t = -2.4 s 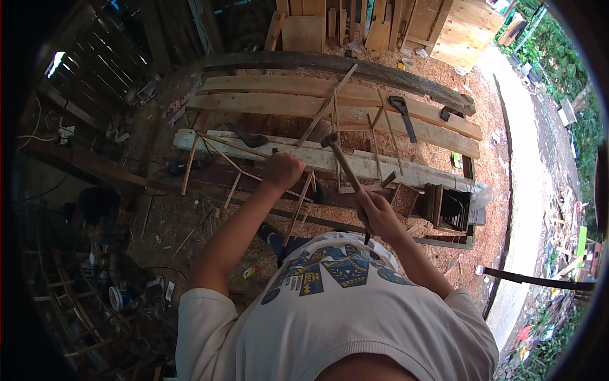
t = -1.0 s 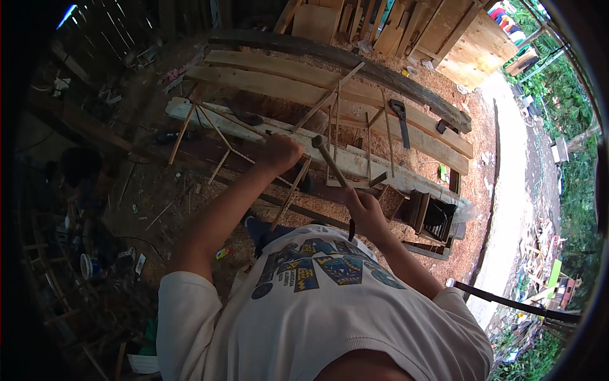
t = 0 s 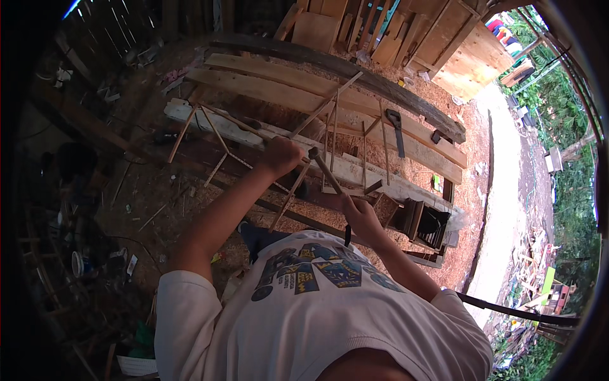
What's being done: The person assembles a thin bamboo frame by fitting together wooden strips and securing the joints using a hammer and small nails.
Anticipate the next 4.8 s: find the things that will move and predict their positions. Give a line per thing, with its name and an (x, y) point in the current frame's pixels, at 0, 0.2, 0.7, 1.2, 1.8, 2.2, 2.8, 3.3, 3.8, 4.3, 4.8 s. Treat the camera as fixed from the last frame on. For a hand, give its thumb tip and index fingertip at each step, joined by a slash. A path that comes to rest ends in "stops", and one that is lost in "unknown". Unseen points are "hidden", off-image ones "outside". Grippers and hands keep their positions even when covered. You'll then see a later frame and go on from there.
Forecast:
wooden-handled hammer: (329, 176) (330, 177) (333, 168) (330, 176) (336, 166) (334, 165) (328, 174) (329, 178) (331, 174) (327, 172) (332, 168)
right hand: (343, 193)/(338, 201) (343, 192)/(337, 202) (345, 191)/(335, 202) (344, 194)/(338, 209) (348, 190)/(344, 211) (346, 192)/(339, 208) (346, 194)/(338, 199) (342, 199)/(336, 215) (344, 198)/(338, 213) (342, 190)/(345, 207) (352, 183)/(355, 196)

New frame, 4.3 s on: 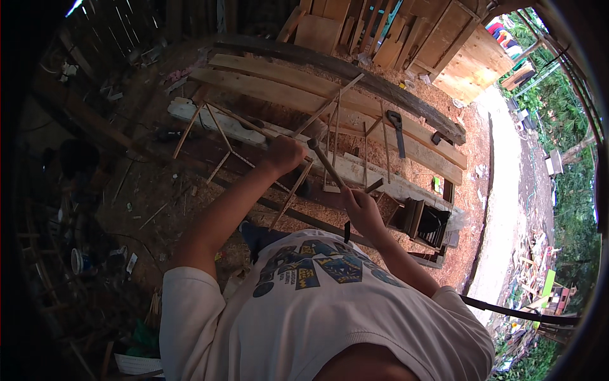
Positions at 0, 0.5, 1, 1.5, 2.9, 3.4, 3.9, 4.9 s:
wooden-handled hammer: (329, 168) (334, 165) (331, 162) (332, 164) (331, 158) (331, 158) (336, 157) (312, 138)
right hand: (344, 185)/(346, 202) (354, 178)/(357, 192) (351, 170)/(362, 176) (351, 171)/(364, 177) (352, 168)/(364, 175) (352, 168)/(363, 174) (354, 167)/(364, 178) (309, 165)/(315, 158)

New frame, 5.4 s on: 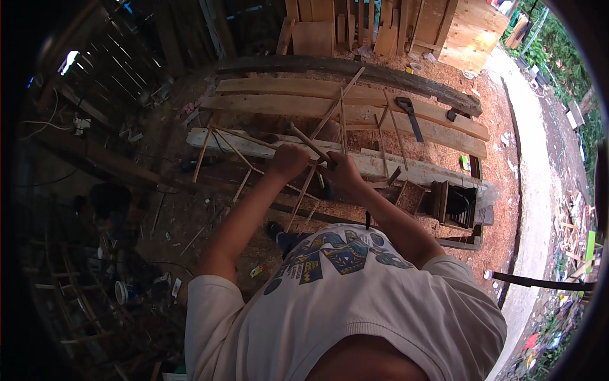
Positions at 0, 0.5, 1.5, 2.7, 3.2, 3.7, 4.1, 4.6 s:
wooden-handled hammer: (311, 144) (309, 145) (312, 145) (335, 136) (326, 130) (324, 129) (319, 132) (329, 128)
right hand: (317, 166)/(324, 160) (317, 169)/(322, 159) (321, 168)/(326, 163) (336, 165)/(343, 169) (323, 155)/(327, 154) (322, 154)/(326, 152) (320, 157)/(322, 158) (348, 144)/(351, 147)

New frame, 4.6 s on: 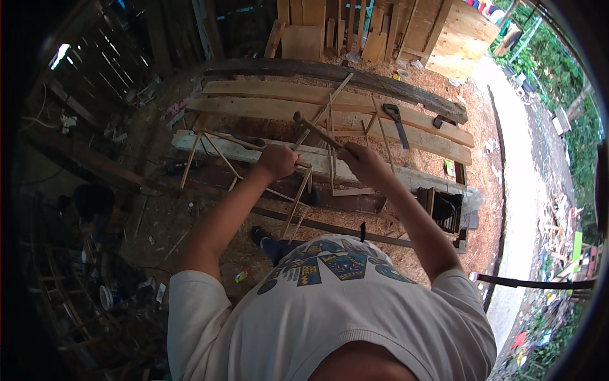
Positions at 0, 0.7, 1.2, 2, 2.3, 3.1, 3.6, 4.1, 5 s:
wooden-handled hammer: (322, 134) (320, 163) (319, 160) (314, 160) (319, 152) (316, 144) (309, 145) (314, 143) (310, 141)
right hand: (340, 151)/(343, 154) (344, 166)/(353, 166) (343, 164)/(353, 166) (337, 163)/(349, 165) (343, 159)/(352, 162) (314, 169)/(312, 166) (310, 172)/(308, 169) (311, 171)/(311, 166) (310, 169)/(315, 164)

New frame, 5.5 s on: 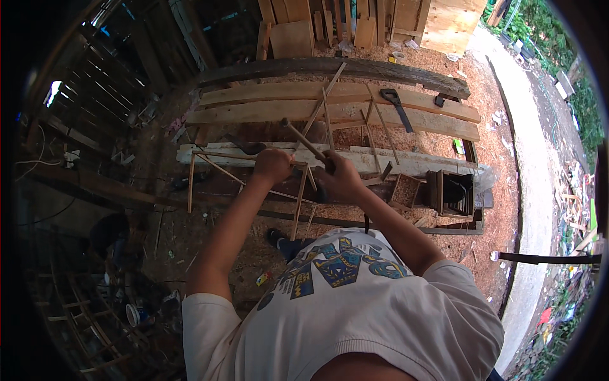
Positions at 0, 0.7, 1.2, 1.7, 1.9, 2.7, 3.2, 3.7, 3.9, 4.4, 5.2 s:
wooden-handled hammer: (306, 143) (332, 161) (324, 165) (322, 168) (320, 153) (320, 158) (315, 154) (314, 155) (301, 135) (315, 147) (315, 151)
thin bamboo strip frame: (301, 164) (305, 163) (304, 162) (304, 163) (303, 160) (302, 159) (305, 159) (306, 159) (305, 158) (310, 156) (314, 156)
left hand: (293, 154)/(282, 160) (295, 155)/(285, 160) (294, 154)/(285, 160) (295, 155)/(286, 160) (295, 154)/(286, 159) (293, 154)/(286, 158) (293, 156)/(287, 158) (295, 157)/(291, 157) (294, 155)/(289, 157) (294, 156)/(291, 158) (298, 153)/(295, 154)
right hand: (317, 166)/(324, 157) (349, 181)/(352, 186) (344, 182)/(348, 190) (342, 181)/(348, 189) (342, 175)/(344, 186) (341, 177)/(348, 189) (335, 171)/(350, 181) (332, 151)/(349, 162) (328, 143)/(346, 153) (326, 145)/(344, 152) (331, 147)/(344, 146)

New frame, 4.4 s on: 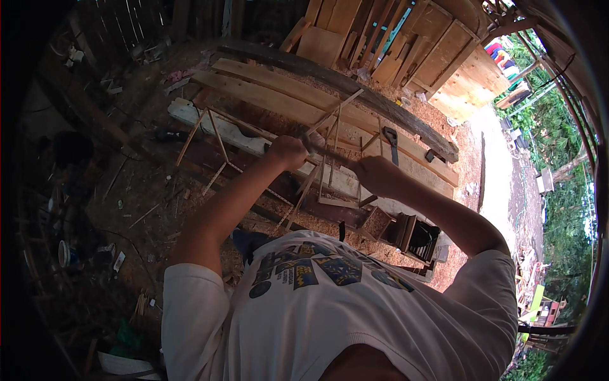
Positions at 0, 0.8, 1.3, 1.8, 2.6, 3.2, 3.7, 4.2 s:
wooden-handled hammer: (335, 155) (332, 158) (317, 148) (326, 155) (327, 136) (317, 134) stops
thin bamboo strip frame: (311, 161) (315, 162) (311, 161) (313, 160) (311, 159) (299, 161) stops
right hand: (348, 158)/(357, 169) (350, 161)/(358, 164) (345, 158)/(356, 160) (349, 163)/(361, 162) (323, 164)/(327, 163) (309, 164)/(314, 160) stops

